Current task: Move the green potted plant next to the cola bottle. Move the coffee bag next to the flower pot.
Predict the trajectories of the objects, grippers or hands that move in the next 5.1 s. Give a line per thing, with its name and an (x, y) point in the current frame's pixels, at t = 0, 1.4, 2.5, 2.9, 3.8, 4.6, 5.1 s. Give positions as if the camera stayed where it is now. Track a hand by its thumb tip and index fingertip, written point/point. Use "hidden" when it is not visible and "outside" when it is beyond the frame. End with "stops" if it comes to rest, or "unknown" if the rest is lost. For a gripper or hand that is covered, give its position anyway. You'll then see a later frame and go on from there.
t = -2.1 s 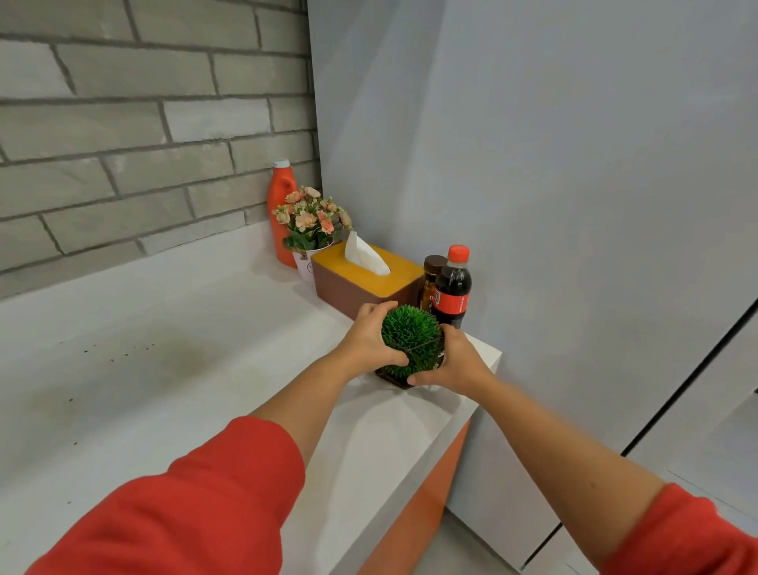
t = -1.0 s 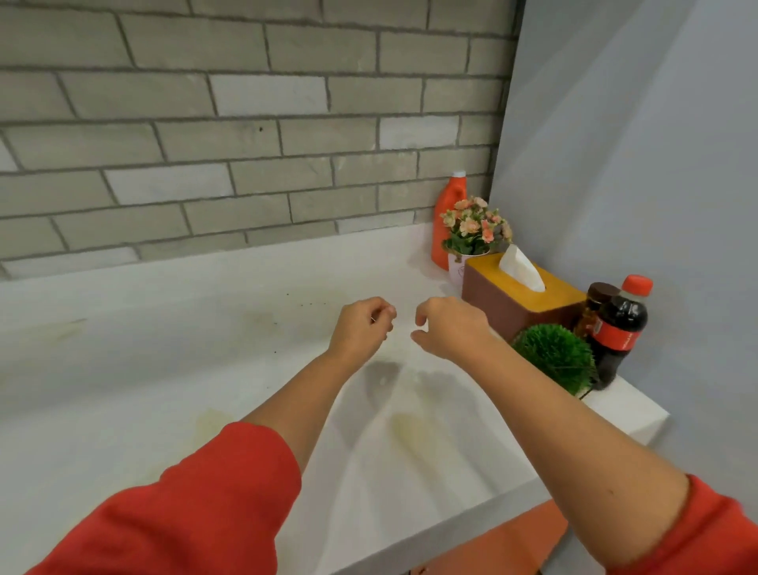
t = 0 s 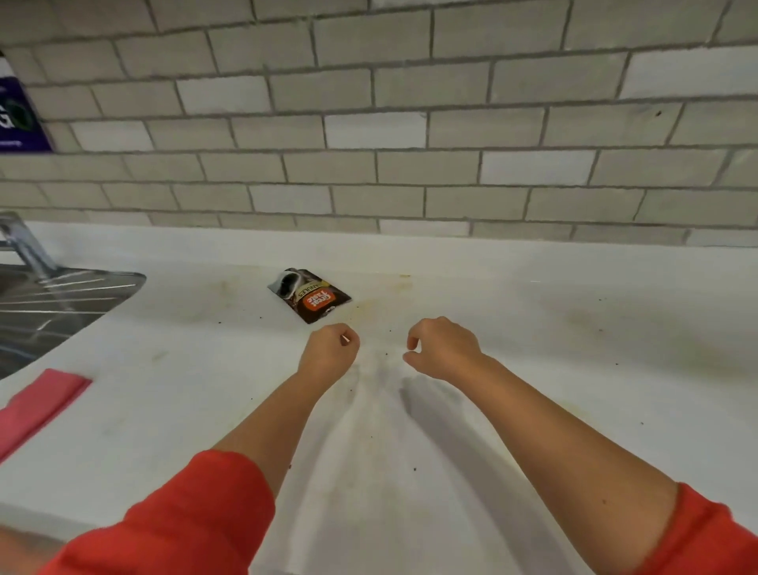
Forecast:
brown coffee bag: (309, 294) (303, 274) (509, 329) (728, 414) outside outside outside
left hand: (353, 336)/(357, 341) (291, 281)/(299, 277) (507, 278)/(510, 274) outside outside outside outside
right hand: (409, 349)/(410, 347) (354, 330)/(359, 326) (545, 296)/(544, 296) outside outside outside outside

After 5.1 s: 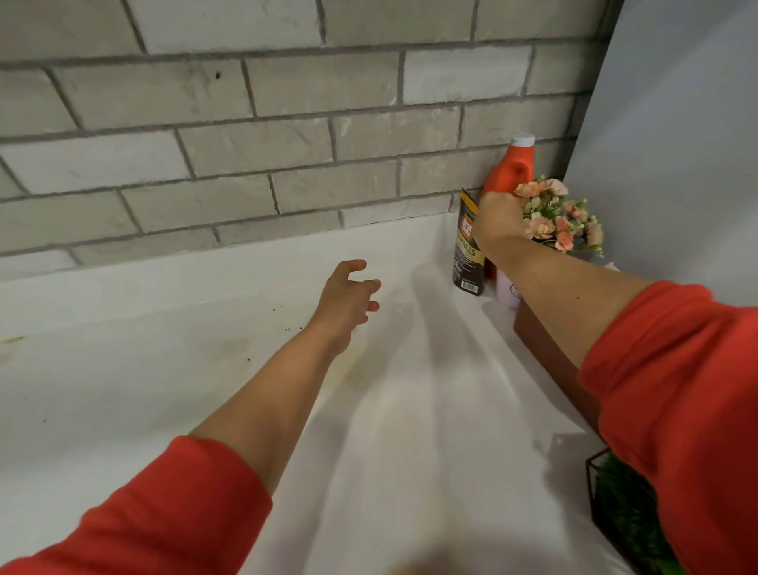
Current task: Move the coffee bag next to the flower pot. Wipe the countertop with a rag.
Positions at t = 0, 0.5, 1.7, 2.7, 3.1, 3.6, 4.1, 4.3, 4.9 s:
brown coffee bag: (469, 244) (462, 240) (436, 262) (436, 262) hidden hidden hidden hidden hidden
left hand: (375, 281)/(369, 263) (355, 285)/(349, 269) (146, 413)/(160, 418) outside unknown
right hand: (493, 215)/(492, 210) (485, 222)/(484, 205) (222, 418)/(224, 407) outside unknown

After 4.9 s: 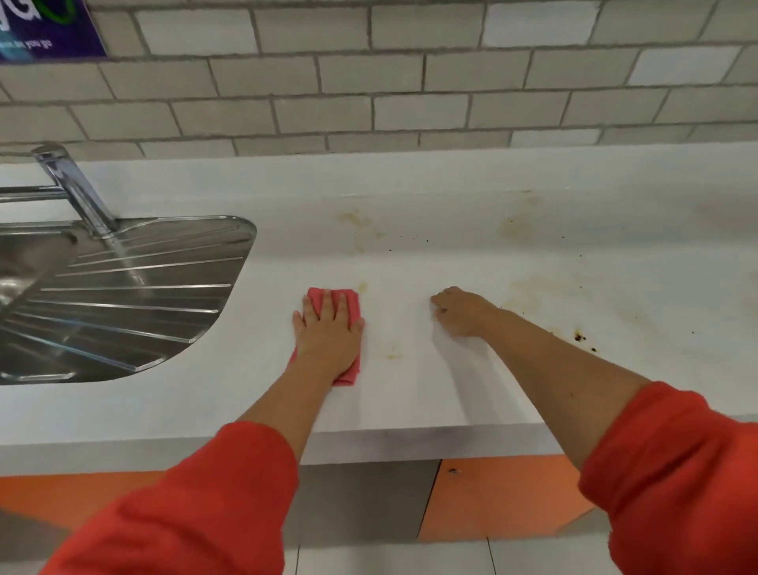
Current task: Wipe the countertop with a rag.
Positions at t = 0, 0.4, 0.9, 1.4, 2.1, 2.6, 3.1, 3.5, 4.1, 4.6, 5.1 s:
pink rag: (330, 336) (366, 373) (412, 398) (414, 376) (395, 303) (381, 289) (422, 288) (426, 288) (386, 292) (381, 288) (379, 299)
left hand: (358, 317)/(339, 293) (387, 360)/(393, 325) (451, 385)/(452, 345) (452, 357)/(441, 318) (418, 288)/(405, 266) (400, 272)/(381, 255) (439, 269)/(425, 251) (427, 276)/(418, 255) (400, 278)/(380, 261) (395, 277)/(381, 255) (393, 288)/(376, 261)
right hand: (442, 309)/(437, 302) (449, 307)/(432, 299) (454, 300)/(434, 293) (461, 304)/(432, 293) (466, 286)/(456, 286) (481, 269)/(471, 266) (484, 272)/(471, 266) (453, 283)/(440, 265) (484, 262)/(472, 257) (477, 262)/(470, 257) (464, 255)/(461, 252)

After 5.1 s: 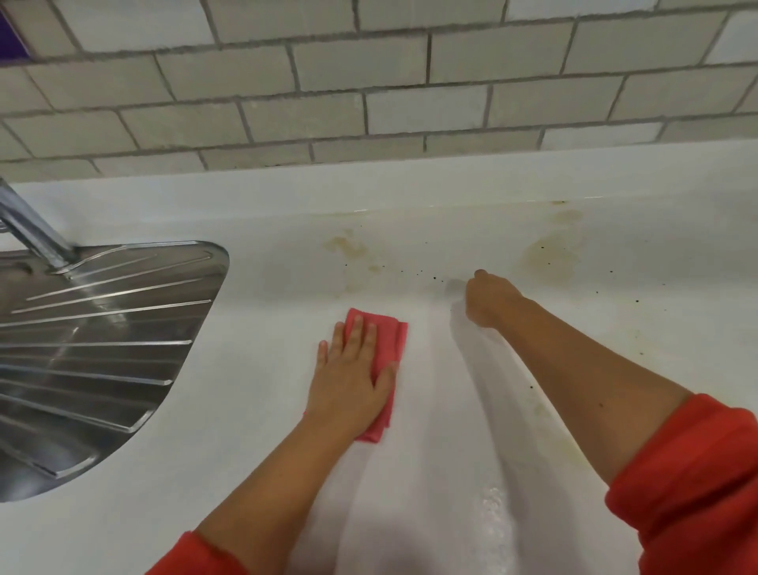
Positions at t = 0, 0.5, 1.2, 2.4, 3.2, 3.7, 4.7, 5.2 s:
pink rag: (367, 375) (377, 336) (376, 302) (350, 267) (354, 277) (306, 264) (315, 241) (373, 248)
left hand: (387, 356)/(367, 315) (399, 318)/(385, 286) (393, 286)/(380, 261) (367, 254)/(342, 237) (372, 265)/(353, 238) (308, 256)/(295, 235) (314, 227)/(287, 216) (384, 230)/(381, 217)
right hand: (481, 301)/(478, 294) (480, 299)/(477, 293) (480, 292)/(470, 278) (474, 277)/(469, 278) (474, 275)/(468, 276) (472, 272)/(467, 272) (458, 239)/(463, 224) (459, 240)/(462, 222)

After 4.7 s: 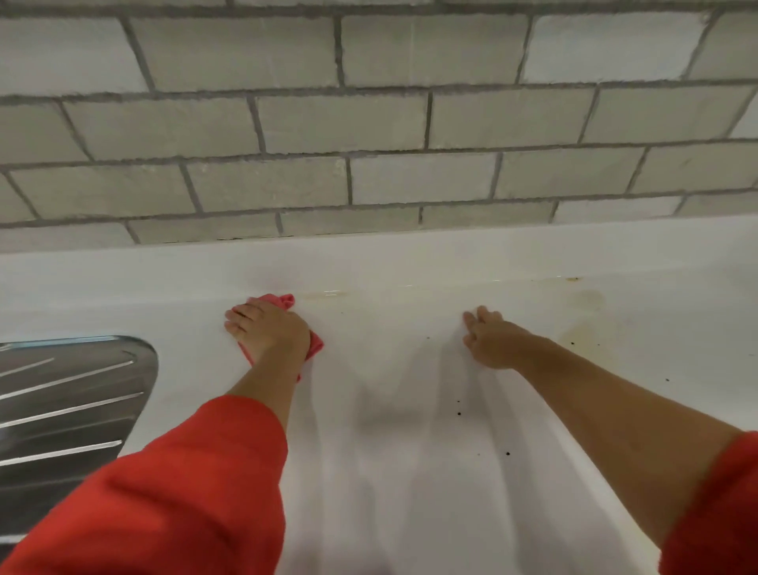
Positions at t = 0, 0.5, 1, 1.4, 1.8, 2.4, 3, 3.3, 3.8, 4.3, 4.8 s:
pink rag: (282, 334) (359, 344) (349, 316) (396, 383) (371, 330) (435, 406) (426, 409) (480, 490) (455, 472) (470, 460) outside
left hand: (281, 317)/(245, 302) (373, 322)/(367, 302) (362, 294)/(329, 283) (412, 361)/(419, 329) (382, 304)/(370, 286) (458, 381)/(455, 347) (451, 385)/(458, 357) (514, 469)/(516, 425) (481, 447)/(477, 403) (492, 434)/(492, 394) (524, 552)/(533, 490)
right hand: (467, 332)/(468, 309) (468, 333)/(467, 307) (465, 333)/(465, 307) (464, 334)/(465, 308) (497, 352)/(497, 335) (503, 348)/(498, 330) (510, 349)/(499, 328) (513, 349)/(497, 327) (512, 391)/(489, 372) (589, 445)/(536, 410) (672, 552)/(633, 510)

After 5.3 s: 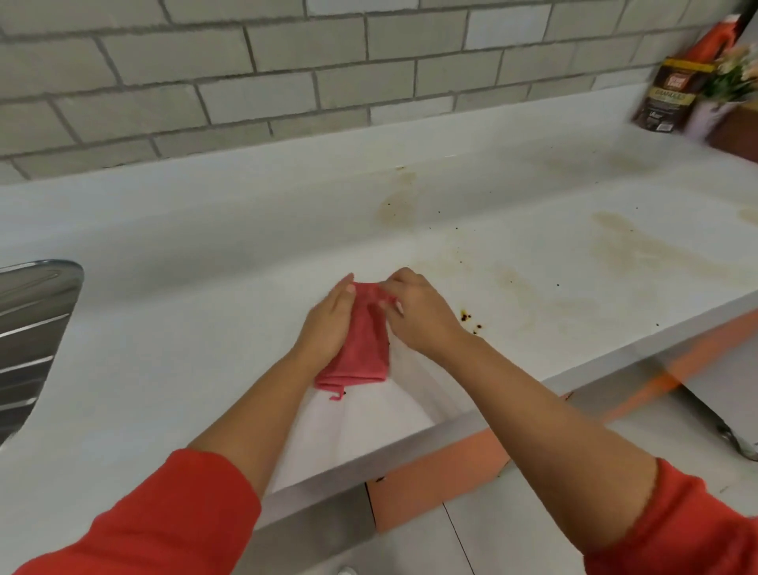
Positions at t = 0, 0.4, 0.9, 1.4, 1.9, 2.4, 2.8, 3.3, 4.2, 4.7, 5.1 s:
pink rag: (359, 337) (358, 354) (364, 365) (405, 357) (444, 347) (462, 328) (496, 347) (501, 349) (394, 344) (384, 332) (452, 325)
left hand: (349, 287)/(352, 273) (277, 322)/(283, 308) (271, 328)/(279, 306) (270, 328)/(279, 306) (271, 326)/(278, 306) (271, 326)/(278, 305) (272, 325)/(278, 307) (272, 324)/(279, 305) (308, 285)/(316, 269) (321, 273)/(327, 270) (323, 286)/(330, 268)
right hand: (383, 296)/(377, 284) (329, 345)/(333, 306) (341, 353)/(339, 316) (383, 342)/(383, 306) (421, 332)/(426, 298) (439, 315)/(446, 285) (475, 333)/(467, 299) (478, 334)/(474, 301) (363, 332)/(358, 298) (372, 313)/(364, 294) (443, 301)/(452, 273)

